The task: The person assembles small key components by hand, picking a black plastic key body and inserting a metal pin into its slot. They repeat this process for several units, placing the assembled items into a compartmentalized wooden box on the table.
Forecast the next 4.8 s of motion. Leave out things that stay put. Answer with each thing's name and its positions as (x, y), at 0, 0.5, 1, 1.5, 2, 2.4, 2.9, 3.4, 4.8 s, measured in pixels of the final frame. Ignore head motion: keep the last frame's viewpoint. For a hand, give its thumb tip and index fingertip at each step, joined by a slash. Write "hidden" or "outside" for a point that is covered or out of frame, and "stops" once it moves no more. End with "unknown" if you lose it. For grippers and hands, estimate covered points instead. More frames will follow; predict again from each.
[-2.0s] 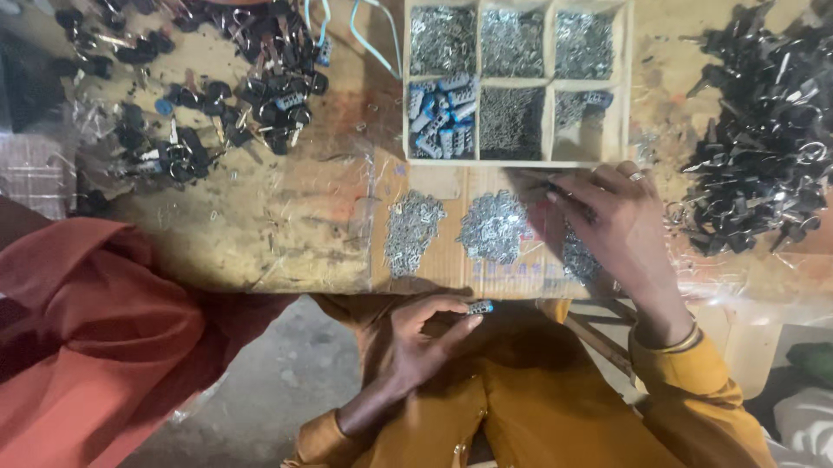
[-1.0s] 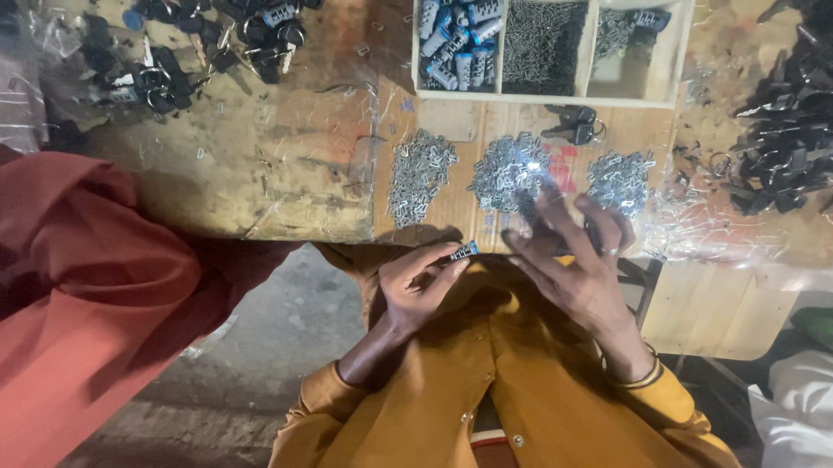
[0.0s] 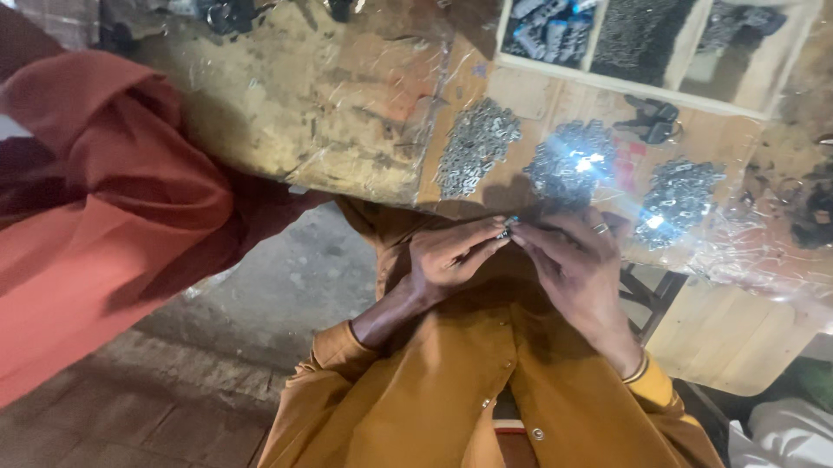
blue-capped metal lock cylinder: (506, 229) (442, 221) (498, 233) (516, 233) (539, 268) (507, 240) (513, 231) (521, 232) (499, 220)
left hand: (497, 240)/(495, 221) (439, 233)/(430, 218) (486, 244)/(485, 227) (507, 246)/(505, 226) (527, 278)/(529, 261) (498, 249)/(499, 232) (502, 244)/(501, 227) (510, 242)/(508, 224) (486, 236)/(486, 215)
right hand: (519, 239)/(521, 225) (477, 239)/(488, 204) (545, 233)/(552, 225) (534, 241)/(551, 228) (596, 268)/(603, 250) (599, 269)/(632, 248) (581, 265)/(582, 259) (538, 242)/(556, 236) (533, 235)/(536, 225)

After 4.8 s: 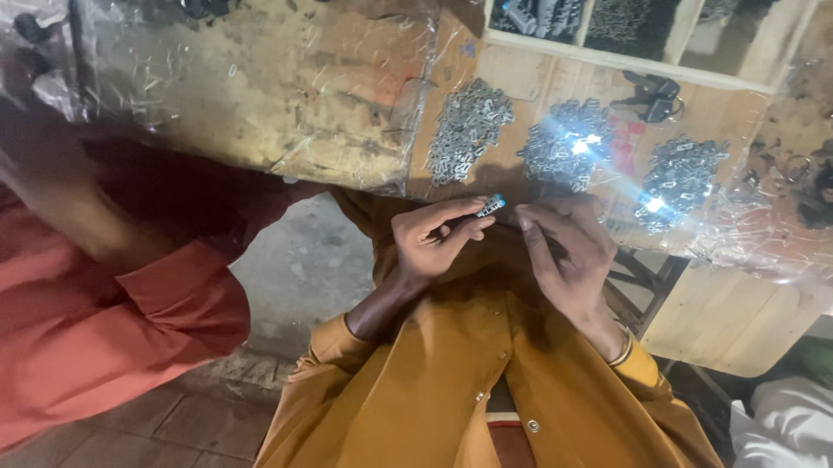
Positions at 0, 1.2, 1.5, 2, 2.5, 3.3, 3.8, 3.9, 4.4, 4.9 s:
blue-capped metal lock cylinder: (491, 205) (443, 197) (442, 200) (469, 204) (471, 208) (463, 204) (479, 207) (482, 209) (514, 236) (499, 226)
left hand: (478, 222)/(478, 201) (439, 216)/(430, 197) (440, 216)/(430, 199) (466, 221)/(456, 199) (463, 222)/(458, 206) (457, 220)/(453, 196) (466, 220)/(471, 212) (473, 224)/(476, 217) (501, 249)/(500, 227) (490, 224)/(460, 218)
right hand: (526, 220)/(528, 210) (478, 221)/(474, 193) (481, 223)/(475, 196) (493, 216)/(495, 211) (477, 227)/(479, 212) (505, 222)/(500, 214) (490, 226)/(502, 207) (494, 227)/(505, 201) (530, 255)/(522, 225) (650, 133)/(666, 106)

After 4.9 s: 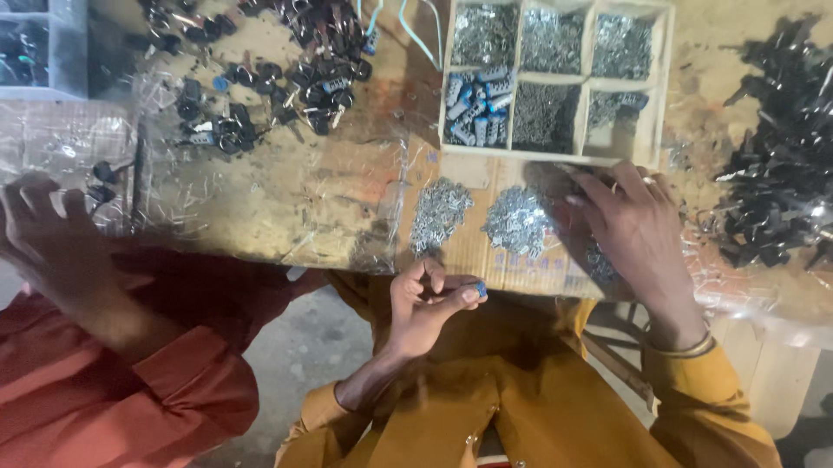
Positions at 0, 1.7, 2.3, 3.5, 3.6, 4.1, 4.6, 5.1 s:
blue-capped metal lock cylinder: (631, 100) (631, 100) (631, 100) (636, 98) (627, 103) (529, 113) stops
black-headed keys on a ring: hidden hidden hidden hidden hidden (676, 190) (633, 185) (590, 181)
left hand: (467, 291)/(441, 289) (490, 324)/(471, 311) (527, 202)/(530, 194) (629, 104)/(629, 90) (624, 111)/(624, 95) (527, 124)/(531, 101) (515, 119)/(518, 93) (517, 123)/(522, 99)
right hand: (581, 206)/(586, 186) outside (749, 155)/(752, 143) (751, 193)/(744, 177) (758, 195)/(752, 180) (699, 183)/(711, 183) (604, 190)/(617, 179) (598, 189)/(598, 180)

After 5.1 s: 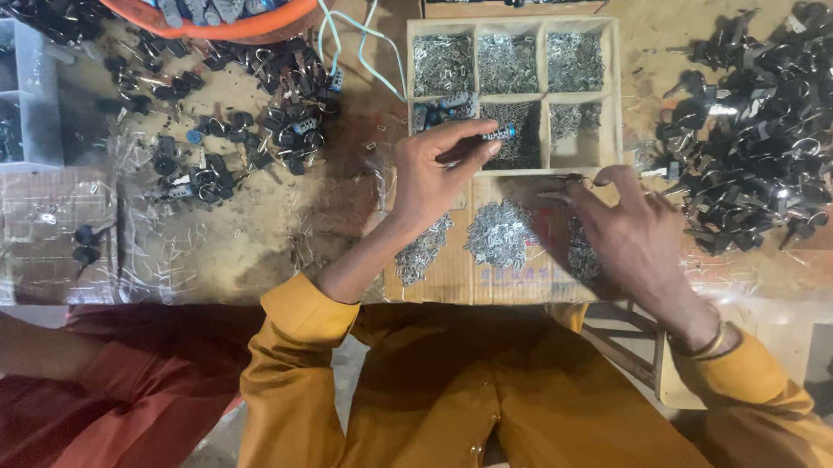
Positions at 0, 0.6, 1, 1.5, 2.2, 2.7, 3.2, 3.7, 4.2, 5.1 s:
blue-capped metal lock cylinder: (500, 134) (501, 128) (503, 120) (499, 123) (496, 126) (498, 124) (501, 118) stops
right hand: (579, 199)/(578, 191) (525, 126)/(529, 113) (528, 109)/(529, 99) (515, 125)/(509, 116) (511, 127)/(506, 116) (519, 125)/(515, 116) (526, 119)/(521, 102) (534, 110)/(539, 101) (524, 118)/(529, 105) (523, 126)/(521, 114)

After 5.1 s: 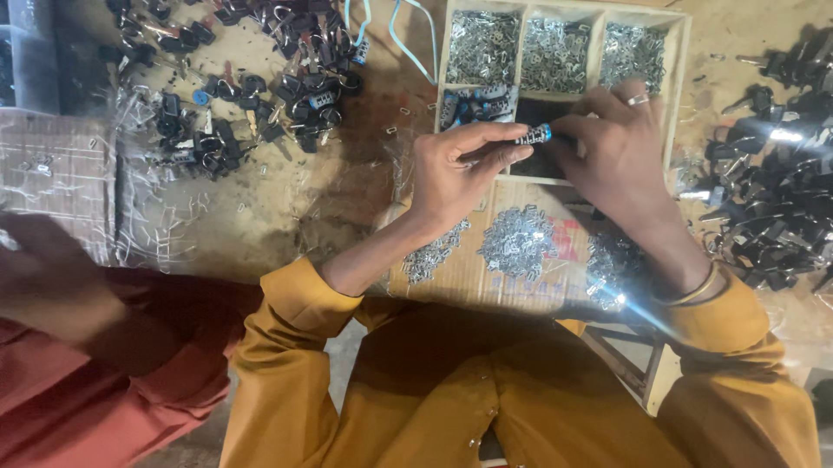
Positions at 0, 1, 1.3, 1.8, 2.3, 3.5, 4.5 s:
right hand: (557, 139)/(558, 126) (550, 137)/(586, 82) (542, 139)/(571, 93) (561, 131)/(562, 123) (557, 137)/(553, 128) (546, 140)/(545, 130) (550, 142)/(547, 121)

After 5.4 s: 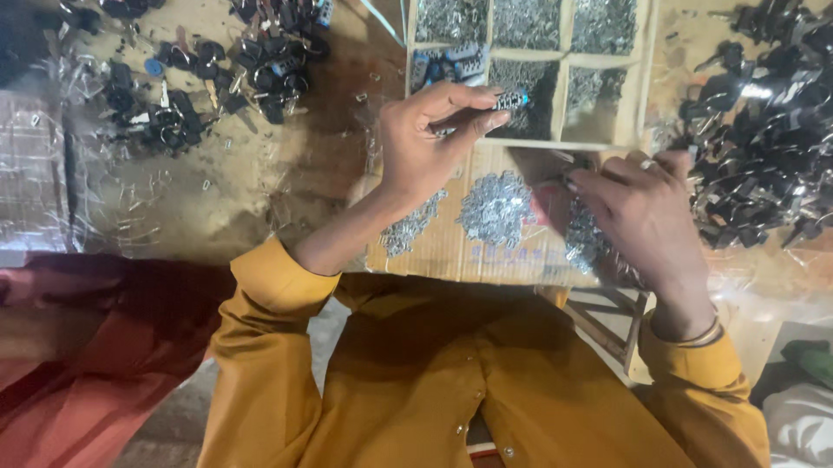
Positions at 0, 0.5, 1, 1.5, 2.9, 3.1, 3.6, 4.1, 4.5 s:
blue-capped metal lock cylinder: (512, 100) (458, 262) (458, 279) (461, 275) (423, 268) (432, 270) (436, 269) (413, 272) (456, 275)
left hand: (495, 117)/(489, 102) (449, 274)/(441, 260) (451, 290)/(446, 274) (452, 286)/(447, 272) (417, 282)/(411, 269) (425, 284)/(418, 273) (431, 284)/(424, 271) (406, 287)/(401, 274) (445, 289)/(443, 274)
right hand: (580, 188)/(575, 182) (510, 292)/(520, 262) (509, 301)/(508, 290) (481, 283)/(485, 263) (476, 288)/(466, 279) (479, 282)/(478, 274) (444, 281)/(451, 266) (456, 288)/(448, 272) (485, 280)/(481, 272)

